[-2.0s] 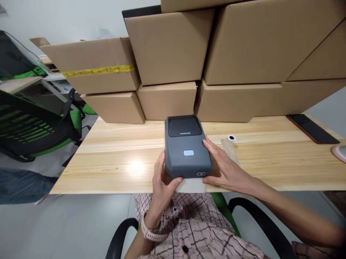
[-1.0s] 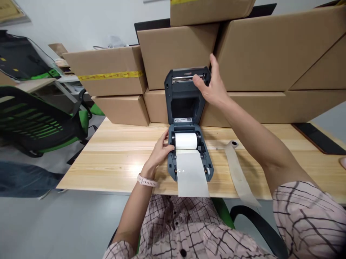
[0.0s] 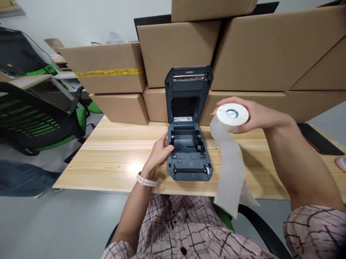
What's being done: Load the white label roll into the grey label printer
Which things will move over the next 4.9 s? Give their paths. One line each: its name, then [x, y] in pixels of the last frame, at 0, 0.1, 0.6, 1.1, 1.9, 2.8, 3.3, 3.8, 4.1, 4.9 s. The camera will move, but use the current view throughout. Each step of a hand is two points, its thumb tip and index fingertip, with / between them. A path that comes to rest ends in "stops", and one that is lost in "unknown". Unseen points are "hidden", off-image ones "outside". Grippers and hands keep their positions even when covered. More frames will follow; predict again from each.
grey label printer: [187, 132] [187, 132] [187, 131] [188, 131] [187, 131] [187, 131] [187, 131] [189, 149] stops
large white label roll: [231, 119] [226, 122] [210, 127] stops
small white paper roll: [233, 144] [233, 144] [233, 144] [226, 139] [183, 146] stops
right hand: [228, 134]/[213, 105] [225, 132]/[216, 111] [224, 130]/[218, 115] [222, 147]/[211, 140] [196, 166]/[189, 161] [203, 185]/[187, 176] [219, 50]/[199, 58] [202, 164]/[192, 155] stops

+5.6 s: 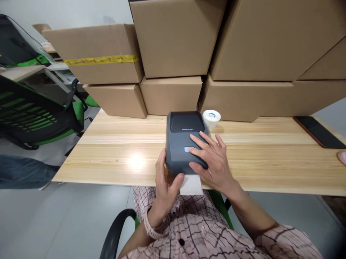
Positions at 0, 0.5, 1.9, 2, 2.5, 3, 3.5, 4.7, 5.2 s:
grey label printer: [187, 142] [189, 135] [190, 134] [190, 131] [189, 125] [188, 125] [186, 125] stops
large white label roll: [211, 119] [211, 119] [211, 119] [211, 119] [211, 119] [211, 119] [211, 119] [208, 118] [184, 136]
small white paper roll: [184, 141] [184, 141] [184, 140] [183, 138] [182, 115] [179, 115] [240, 142] hidden [228, 140]
left hand: [177, 173]/[163, 153] [164, 132]/[157, 118] [172, 142]/[172, 120] stops
right hand: [189, 165]/[188, 153] [211, 132]/[219, 85] [184, 142]/[176, 140] [184, 141]/[175, 140] [182, 119]/[170, 113] [181, 120]/[169, 114] [238, 150]/[235, 136] [204, 130]/[196, 111] [185, 146]/[182, 133]

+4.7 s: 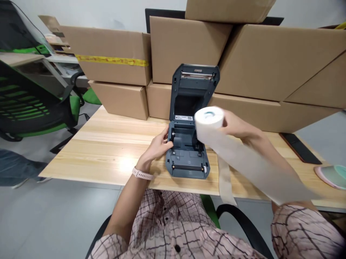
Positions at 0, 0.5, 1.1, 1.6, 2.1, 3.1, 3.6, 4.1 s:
grey label printer: [188, 129] [186, 127] [187, 128] [187, 127] [187, 127] [189, 139] [188, 147] [188, 146]
large white label roll: [209, 124] [185, 139] stops
left hand: [173, 144]/[176, 124] [172, 144]/[174, 124] [173, 143]/[174, 123] [182, 154]/[170, 130] [193, 174]/[196, 159] [168, 179]/[178, 181] [182, 154]/[161, 134] [161, 175]/[166, 175]
right hand: [205, 135]/[198, 118] [186, 150]/[182, 137] [187, 175]/[177, 160] [184, 194]/[177, 164] [210, 195]/[193, 179] [231, 118]/[204, 111] [200, 177]/[195, 150] [198, 176]/[195, 150]

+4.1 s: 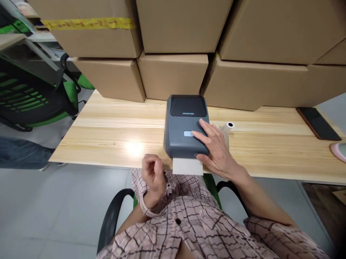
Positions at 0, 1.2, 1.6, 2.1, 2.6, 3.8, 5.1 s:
grey label printer: [188, 127] [186, 128] [188, 120] [186, 108] stops
large white label roll: [184, 120] [184, 120] [184, 120] [184, 120] [185, 120] [214, 106] [214, 106]
small white paper roll: [230, 127] [230, 127] [230, 127] [230, 127] hidden [228, 127] [183, 125]
left hand: [158, 157]/[163, 157] [172, 155]/[161, 132] [162, 125]/[163, 99] [174, 125]/[171, 106] [169, 126]/[172, 110] [171, 126]/[175, 107] [174, 125]/[173, 110]
right hand: [196, 157]/[193, 130] [203, 164]/[210, 129] [212, 134]/[224, 82] [195, 59]/outside [181, 129]/[166, 104] [231, 132]/[221, 123] [192, 187]/[178, 147]

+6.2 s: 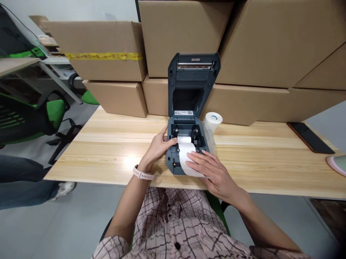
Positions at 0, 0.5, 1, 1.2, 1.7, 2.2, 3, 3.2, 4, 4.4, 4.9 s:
grey label printer: [188, 124] [189, 128] [190, 134] [188, 144] [187, 144] [188, 147] [192, 143] [193, 143] [187, 124] stops
small white paper roll: [184, 140] [184, 140] [184, 140] [184, 140] [184, 140] [184, 140] [184, 140] [184, 140] [184, 138] [230, 131] [232, 140]
right hand: [197, 173]/[184, 161] [226, 130]/[224, 105] [234, 112]/[209, 97] [209, 154]/[195, 139] [206, 157]/[194, 145] [199, 159]/[189, 149] [207, 179]/[222, 152] [213, 162]/[228, 133] [184, 140]/[177, 140] [225, 141]/[208, 132] [230, 140]/[224, 128]

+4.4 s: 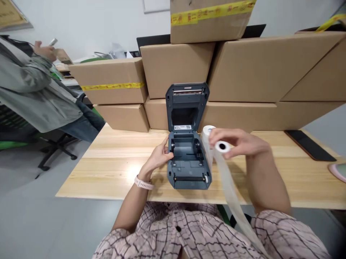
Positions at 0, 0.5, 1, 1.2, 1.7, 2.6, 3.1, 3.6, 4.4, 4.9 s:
grey label printer: [188, 141] [187, 141] [188, 140] [187, 139] [187, 137] [186, 136] [186, 136] [186, 136] [188, 138] [190, 155]
large white label roll: [208, 135] [208, 135] [219, 132] [205, 138] [184, 148] [186, 148] [186, 148] [186, 148] [186, 148] hidden
small white paper roll: [222, 148] [230, 153] stops
left hand: [173, 155]/[171, 134] [174, 154]/[171, 135] [174, 155]/[171, 135] [173, 155]/[171, 134] [173, 156]/[169, 136] [181, 165]/[180, 149] [196, 183]/[194, 168] [200, 188]/[198, 167] [185, 205]/[190, 205] [175, 165]/[165, 147]
right hand: [219, 157]/[205, 148] [228, 153]/[222, 140] [218, 135]/[210, 126] [207, 148]/[197, 133] [182, 158]/[180, 144] [188, 185]/[181, 175] [194, 195]/[187, 181] [195, 198]/[186, 182] [216, 99]/[202, 89] [205, 183]/[191, 167]

